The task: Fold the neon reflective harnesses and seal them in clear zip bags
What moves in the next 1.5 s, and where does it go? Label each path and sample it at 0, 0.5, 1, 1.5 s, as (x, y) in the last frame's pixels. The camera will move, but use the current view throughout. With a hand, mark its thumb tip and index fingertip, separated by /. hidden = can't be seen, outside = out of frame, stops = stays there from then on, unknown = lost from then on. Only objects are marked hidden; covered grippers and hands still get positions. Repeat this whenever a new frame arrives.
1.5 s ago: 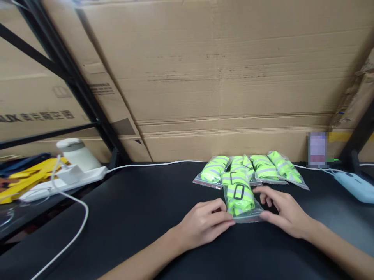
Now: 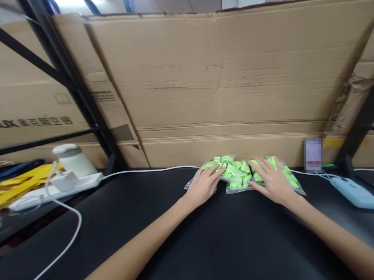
bagged neon harness with silver stripes: (203, 173) (203, 173) (203, 176) (189, 160)
left hand: (219, 178)/(226, 168) (201, 192)/(197, 164) (198, 168)/(198, 171) (183, 162)/(182, 163)
right hand: (249, 182)/(249, 163) (269, 191)/(269, 167) (264, 191)/(264, 172) (245, 217)/(241, 210)

